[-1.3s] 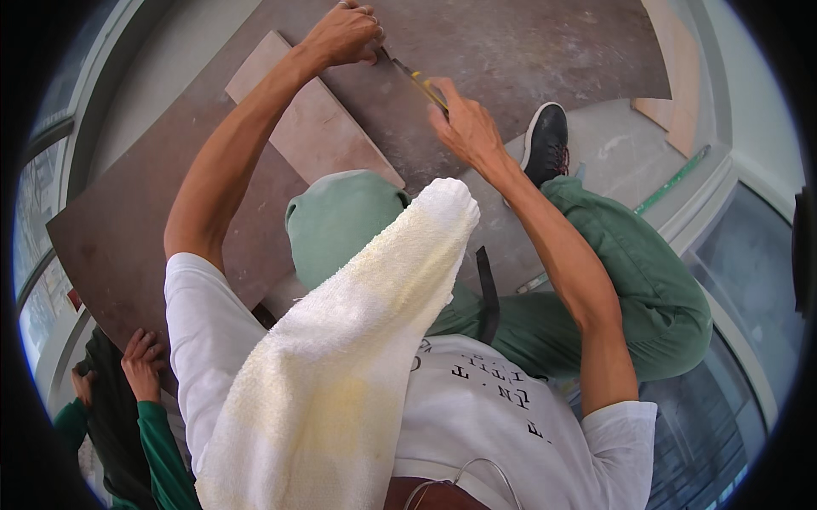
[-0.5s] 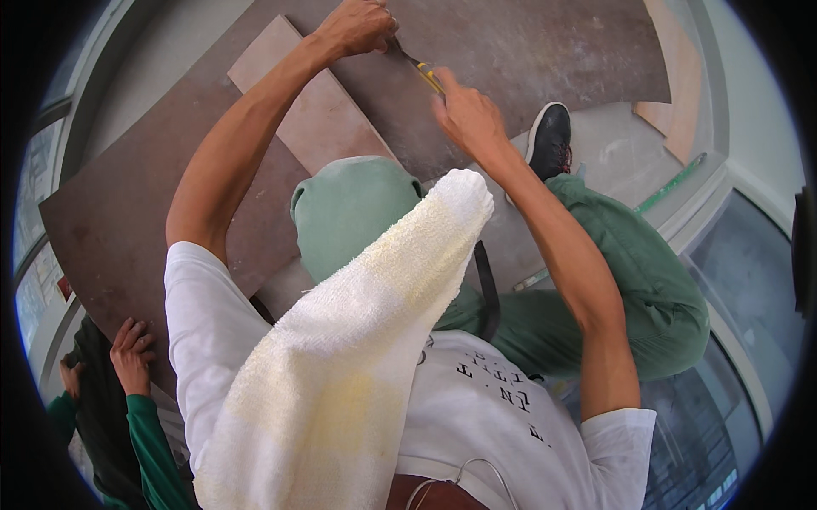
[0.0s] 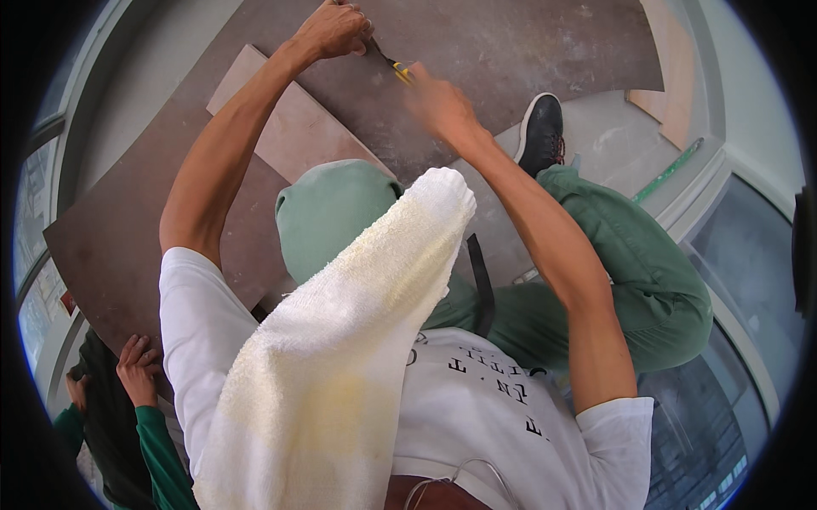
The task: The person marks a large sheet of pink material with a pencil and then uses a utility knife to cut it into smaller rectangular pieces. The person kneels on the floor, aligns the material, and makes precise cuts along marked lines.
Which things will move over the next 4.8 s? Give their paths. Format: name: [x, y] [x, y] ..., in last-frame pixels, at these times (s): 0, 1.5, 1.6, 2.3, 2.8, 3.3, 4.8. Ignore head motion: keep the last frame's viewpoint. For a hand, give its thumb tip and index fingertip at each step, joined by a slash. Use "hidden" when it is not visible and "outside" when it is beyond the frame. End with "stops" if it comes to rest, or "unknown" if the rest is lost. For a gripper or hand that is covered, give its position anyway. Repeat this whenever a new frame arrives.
yellow and black utility knife: [405, 74] [580, 175] [569, 163] stops
large pinkish-brown sheet: [355, 96] [326, 77] [326, 77] [313, 98] [304, 107] [262, 143] [322, 87]
left hand: [361, 47]/[355, 37] [392, 104]/[376, 79] [389, 107]/[370, 84] [384, 99]/[363, 81] [395, 122]/[379, 96] [412, 118]/[395, 88] [419, 149]/[418, 89]
right hand: [413, 97]/[420, 80] [571, 177]/[577, 166] [575, 159]/[584, 146] [719, 104]/[726, 74] [536, 288]/[524, 261] [391, 429]/[327, 457] [571, 106]/[574, 97]

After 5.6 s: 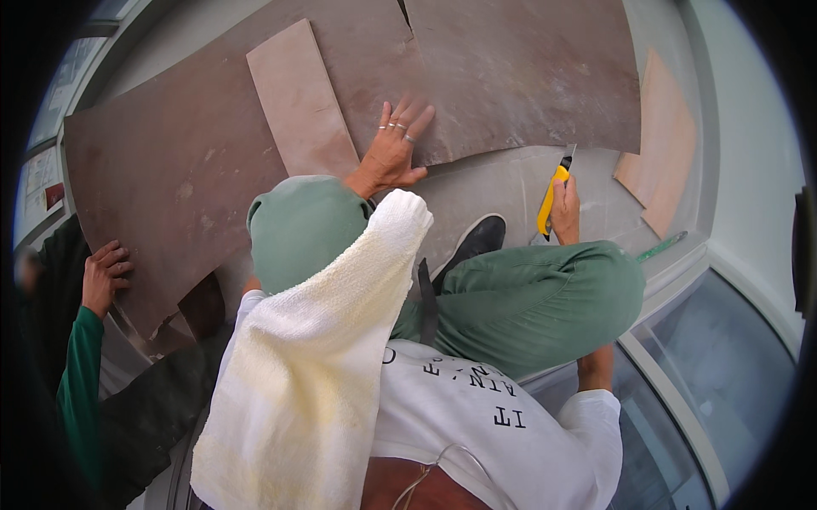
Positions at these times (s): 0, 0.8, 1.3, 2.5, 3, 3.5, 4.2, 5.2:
yellow and black utility knife: [555, 191] [503, 210] [480, 205] [472, 195] [474, 195] [471, 190] [476, 197] [478, 199]
large pinkish-brown sheet: [357, 96] [357, 96] [361, 96] [357, 102] [357, 109] [360, 116] stops
left hand: [422, 167]/[433, 110] [417, 174]/[426, 183] [418, 161]/[430, 170] [424, 161]/[430, 171] [427, 167]/[434, 181] [423, 166]/[430, 181] [419, 161]/[426, 168] [417, 165]/[424, 172]
right hand: [554, 180]/[553, 181] [499, 201]/[496, 205] [478, 202]/[481, 199] [466, 186]/[471, 184] [467, 189]/[473, 185] [463, 184]/[467, 183] [465, 187]/[468, 187] [467, 187]/[471, 192]

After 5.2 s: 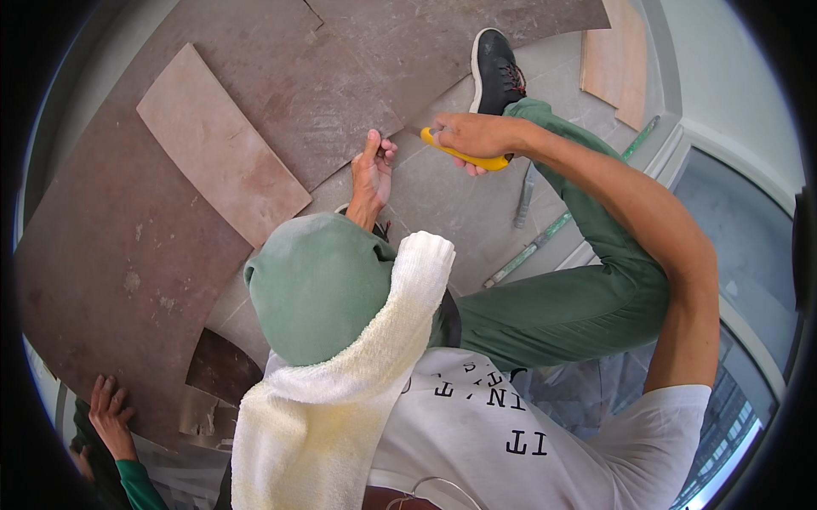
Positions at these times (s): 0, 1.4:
yellow and black utility knife: [460, 150] [404, 64]
right hand: [437, 139]/[442, 142] [376, 55]/[382, 62]

